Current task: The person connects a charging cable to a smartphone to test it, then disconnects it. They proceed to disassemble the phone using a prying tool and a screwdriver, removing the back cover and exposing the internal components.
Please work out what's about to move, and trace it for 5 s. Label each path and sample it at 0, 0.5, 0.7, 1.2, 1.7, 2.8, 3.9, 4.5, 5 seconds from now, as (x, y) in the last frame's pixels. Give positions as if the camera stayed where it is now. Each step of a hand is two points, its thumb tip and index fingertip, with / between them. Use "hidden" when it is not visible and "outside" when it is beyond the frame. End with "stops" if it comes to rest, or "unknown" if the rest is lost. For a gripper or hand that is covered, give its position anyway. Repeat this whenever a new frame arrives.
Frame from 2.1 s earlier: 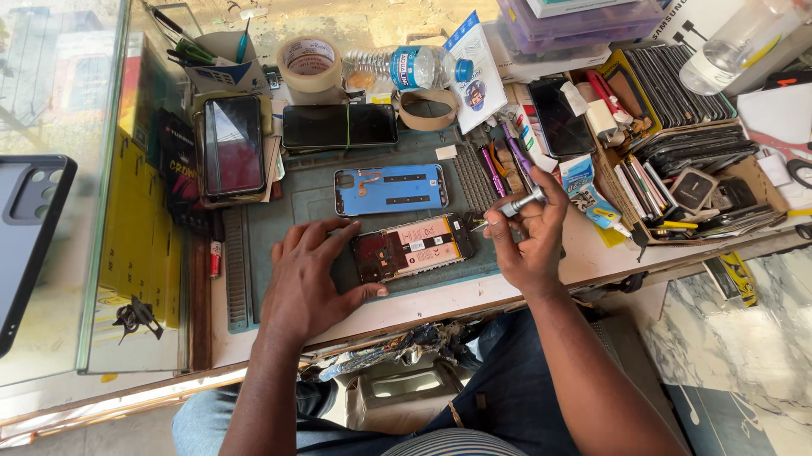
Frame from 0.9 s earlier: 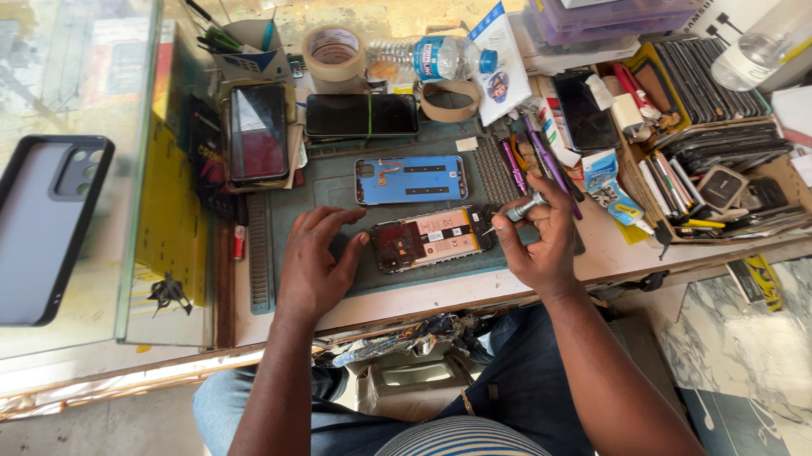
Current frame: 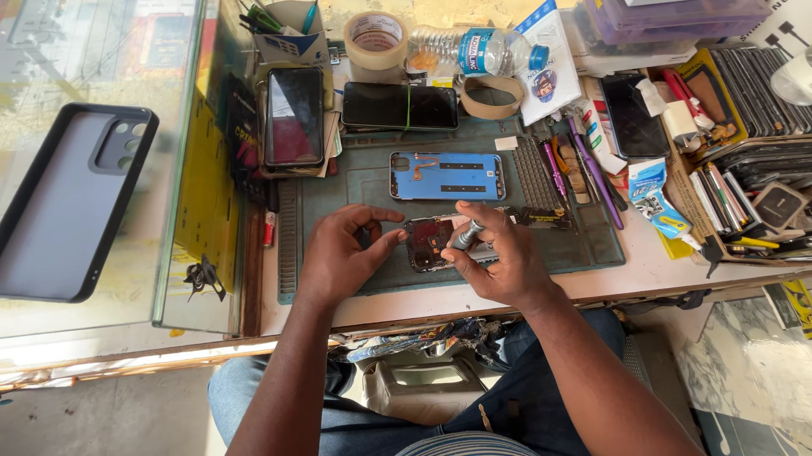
left hand: (401, 238)/(396, 218) (400, 240)/(394, 219) (399, 240)/(394, 219) (399, 240)/(392, 221) (398, 238)/(392, 220) (396, 234)/(393, 221) (393, 227)/(381, 235) stops
right hand: (445, 253)/(460, 204) (443, 255)/(459, 203) (441, 256)/(456, 206) (446, 254)/(449, 215) (456, 250)/(449, 218) (469, 239)/(453, 204) (462, 240)/(456, 197) (470, 239)/(454, 198) (462, 245)/(454, 203)

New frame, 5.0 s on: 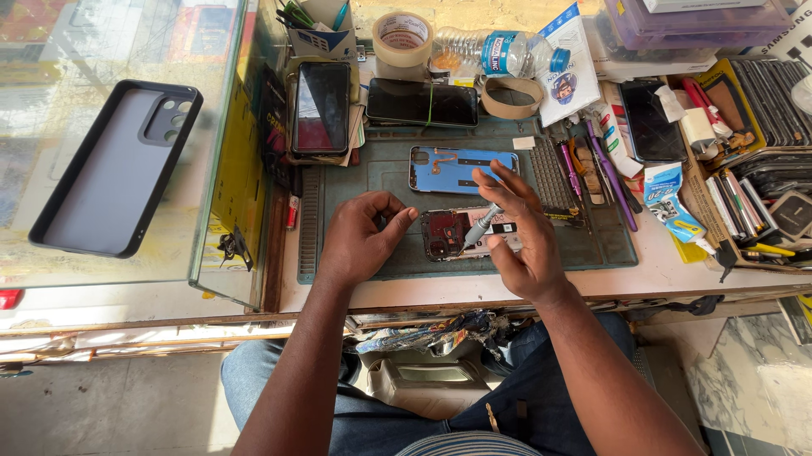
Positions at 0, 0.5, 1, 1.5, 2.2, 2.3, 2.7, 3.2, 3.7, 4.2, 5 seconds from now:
silver precision screwdriver: (481, 227) (482, 222) (521, 163) (494, 119) (502, 127) (508, 122) (504, 158) (500, 146) (488, 155) (470, 182) (465, 164)
left hand: (415, 214)/(403, 221) (416, 215)/(404, 221) (416, 212)/(404, 218) (413, 210)/(402, 213) (468, 395)/(463, 381) (456, 396)/(447, 382) (429, 394)/(425, 383) (446, 405)/(448, 391) (416, 214)/(400, 206) (424, 221)/(406, 203) (417, 237)/(413, 203)
right hand: (484, 233)/(480, 190) (475, 237)/(494, 180) (509, 172)/(519, 147) (485, 126)/(489, 113) (499, 128)/(497, 121) (504, 124)/(504, 119) (496, 157)/(499, 150) (487, 159)/(496, 147) (479, 176)/(486, 152) (466, 205)/(469, 152) (459, 178)/(462, 131)

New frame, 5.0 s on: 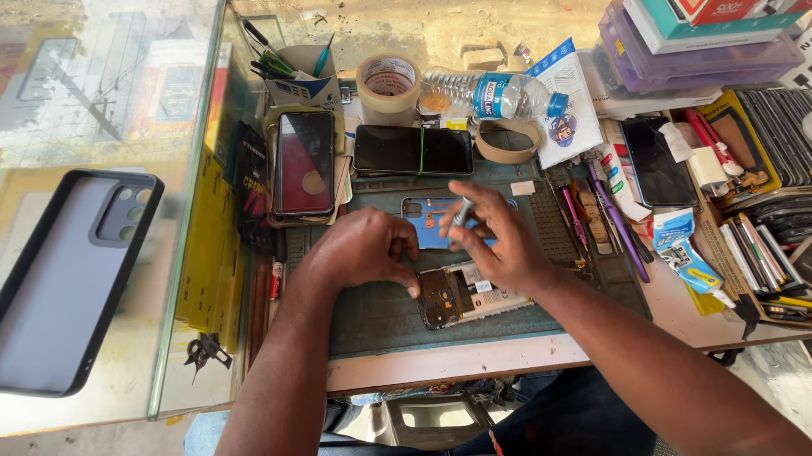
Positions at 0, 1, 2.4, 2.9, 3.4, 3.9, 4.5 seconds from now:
opened smartphone with exposed battery: (477, 290) (469, 263) stops
left hand: (411, 295)/(406, 256) (408, 263)/(403, 242) (412, 268)/(401, 246) stops
right hand: (453, 232)/(454, 184) (460, 222)/(470, 167) (442, 238)/(446, 199) (440, 236)/(437, 196) (461, 224)/(442, 192) stops

